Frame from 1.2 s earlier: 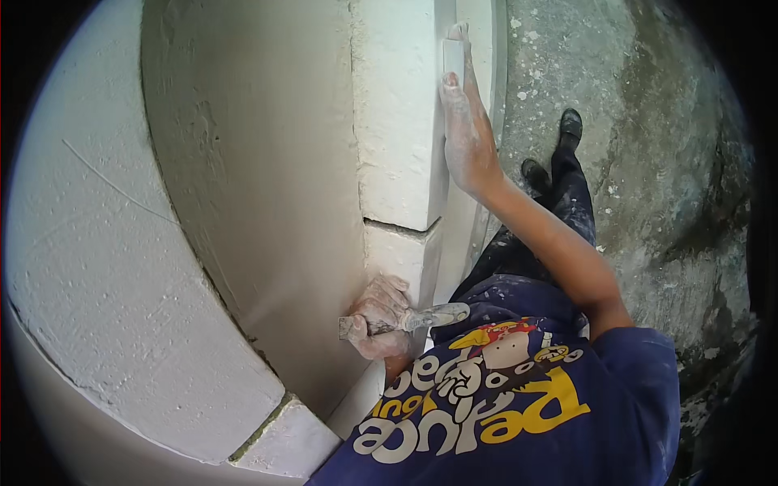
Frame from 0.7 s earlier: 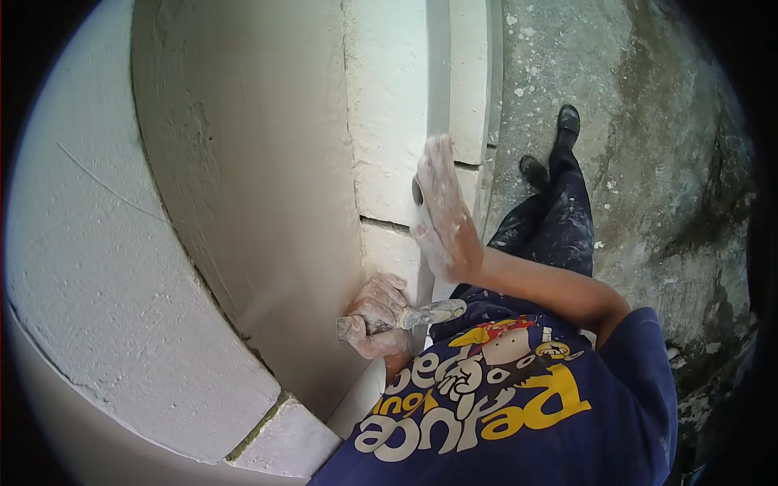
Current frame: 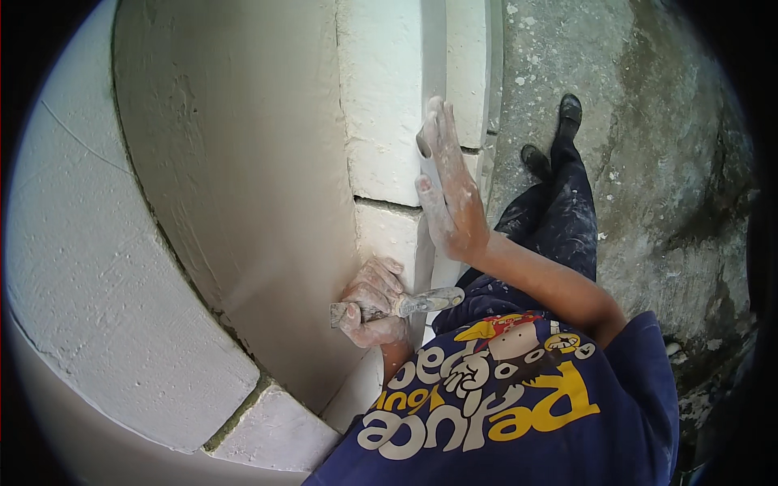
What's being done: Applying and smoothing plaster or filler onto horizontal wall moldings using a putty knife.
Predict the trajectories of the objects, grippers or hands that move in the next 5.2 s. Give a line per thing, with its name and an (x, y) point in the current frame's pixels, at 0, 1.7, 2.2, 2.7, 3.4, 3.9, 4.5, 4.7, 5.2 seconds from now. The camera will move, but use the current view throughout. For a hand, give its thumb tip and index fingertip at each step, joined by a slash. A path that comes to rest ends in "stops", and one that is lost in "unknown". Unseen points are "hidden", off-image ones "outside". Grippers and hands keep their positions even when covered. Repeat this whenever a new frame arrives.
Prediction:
folded white sandpaper: (427, 152) (428, 218) (454, 134) (431, 185) (443, 150) (454, 162) (417, 119) (426, 207) (431, 17)
right hand: (419, 180)/(429, 119) (419, 220)/(424, 169) (435, 175)/(445, 138) (423, 203)/(433, 157) (431, 189)/(445, 139) (439, 192)/(451, 144) (400, 141)/(411, 74) (421, 217)/(414, 170) (422, 45)/outside

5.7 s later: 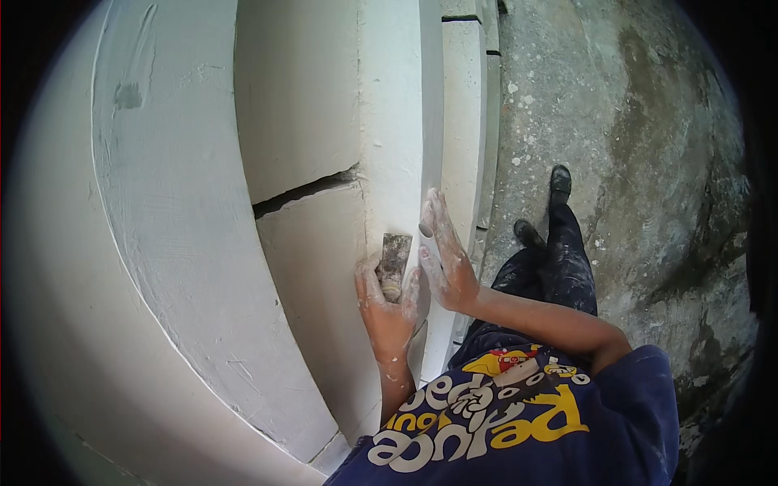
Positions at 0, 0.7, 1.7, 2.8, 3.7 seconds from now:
plaster-covered putty knife: (393, 273) (391, 267) (393, 258) (406, 233) (405, 238)
folded white sandpaper: (427, 233) (424, 170) (454, 106) (444, 180) (457, 93)
left hand: (407, 270)/(384, 261) (398, 277)/(386, 265) (399, 275)/(387, 261) (415, 253)/(402, 236) (412, 262)/(397, 245)
right hand: (423, 247)/(425, 202) (412, 183)/(424, 133) (440, 132)/(458, 101) (441, 188)/(459, 152) (448, 104)/(463, 85)

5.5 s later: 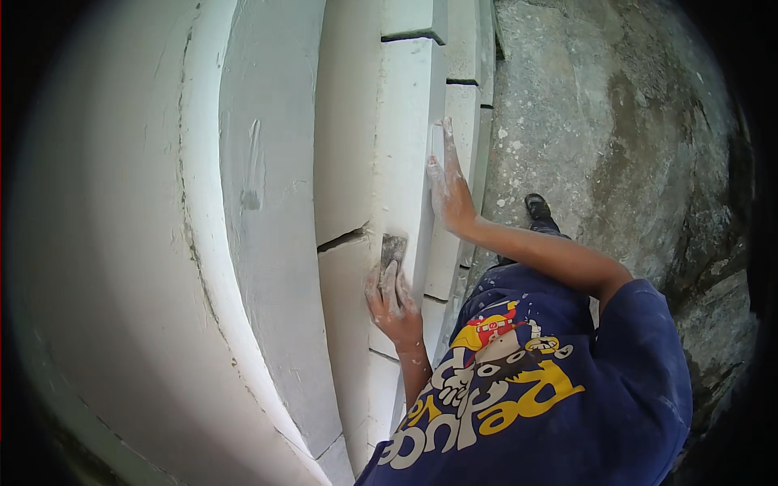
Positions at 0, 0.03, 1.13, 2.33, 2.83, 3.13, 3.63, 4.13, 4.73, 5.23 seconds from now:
plaster-covered putty knife: (391, 261) (394, 255) (403, 220) stops
folded white sandpaper: (438, 145) (438, 123) (438, 77) (434, 72) (436, 92) (435, 109) (439, 79) stops
left hand: (395, 283)/(387, 269) (397, 275)/(390, 261) (406, 237)/(399, 223) stops
right hand: (431, 150)/(446, 118) (432, 130)/(446, 101) (428, 93)/(437, 77) (425, 89)/(441, 65) (429, 93)/(440, 72) (429, 102)/(438, 86) (428, 90)/(434, 80) (433, 83)/(430, 87) (432, 80)/(432, 84) (432, 85)/(437, 80)

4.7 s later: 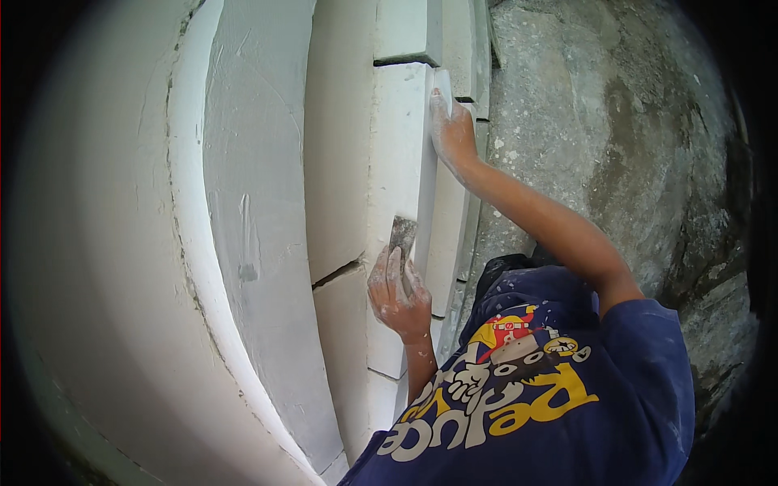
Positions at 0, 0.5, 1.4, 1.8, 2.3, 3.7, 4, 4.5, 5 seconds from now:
plaster-covered putty knife: (401, 245) (403, 242) (392, 250) (386, 197) (389, 168) (388, 165) (390, 162) (390, 162) (392, 154)
folded white sandpaper: (442, 90) (446, 91) (465, 83) (462, 92) (456, 97) (448, 104) (450, 101) (447, 92) (480, 103)
left hand: (407, 261)/(400, 248) (408, 261)/(400, 248) (400, 262)/(389, 250) (398, 215)/(384, 199) (399, 187)/(388, 171) (396, 183)/(387, 170) (399, 183)/(387, 168) (398, 184)/(387, 170) (402, 179)/(388, 164)
right hand: (437, 92)/(436, 96) (437, 98)/(442, 92) (464, 97)/(451, 69) (460, 96)/(448, 81) (462, 104)/(439, 85) (465, 117)/(439, 92) (466, 110)/(439, 87) (466, 104)/(442, 79) (489, 113)/(481, 100)

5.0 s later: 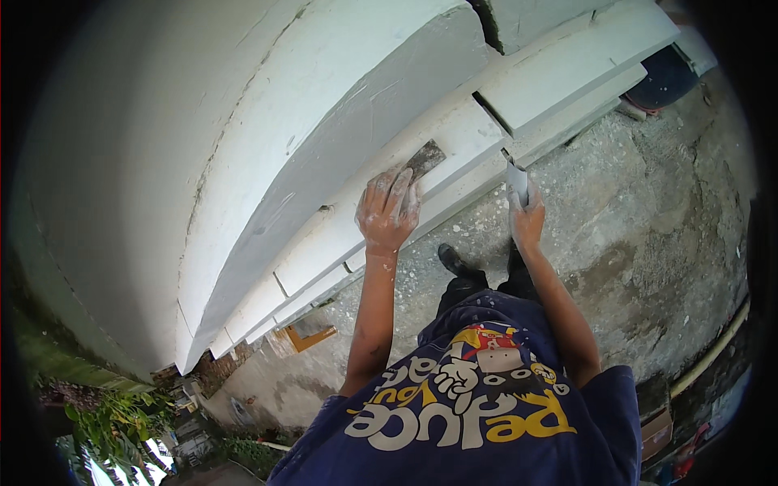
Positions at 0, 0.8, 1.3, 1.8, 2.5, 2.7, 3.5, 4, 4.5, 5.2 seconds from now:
plaster-covered putty knife: (419, 164) (361, 277) (338, 307) (333, 274) (329, 235) (328, 233) (323, 237) (323, 241) stops
folded white sandpaper: (517, 180) (416, 274) (368, 304) (331, 307) (322, 290) (326, 282) (322, 278) (326, 271) stops
left hand: (409, 185)/(410, 170) (368, 284)/(356, 276) (355, 322)/(348, 308) (330, 311)/(329, 298) (331, 292)/(317, 289) (334, 280)/(314, 281) (328, 274)/(313, 279) (338, 269)/(318, 274) stops
right hand: (515, 192)/(520, 178) (421, 282)/(411, 270) (386, 299)/(378, 290) (365, 308)/(348, 274) (363, 251)/(336, 246) (362, 251)/(340, 244) (359, 255)/(333, 246) stops

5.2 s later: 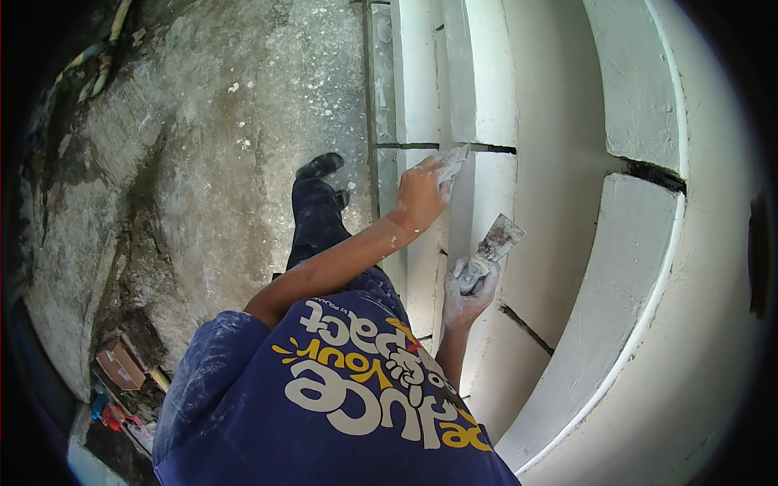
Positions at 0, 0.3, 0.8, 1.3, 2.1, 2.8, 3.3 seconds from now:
plaster-covered putty knife: (487, 253) (488, 257) (494, 257) (495, 260) (495, 256) (492, 299) (480, 300)
folded white sandpaper: (451, 164) (442, 165) (439, 155) (448, 160) (449, 147) (462, 233) (465, 204)
left hand: (447, 180)/(452, 154) (438, 176)/(448, 153) (434, 166)/(451, 147) (436, 171)/(455, 145) (466, 184)/(482, 163) (451, 277)/(485, 266) (448, 251)/(482, 250)
right hand: (452, 271)/(472, 257) (450, 273)/(472, 258) (452, 274)/(476, 261) (452, 275)/(476, 263) (452, 274)/(479, 260) (471, 320)/(497, 298) (462, 319)/(486, 297)

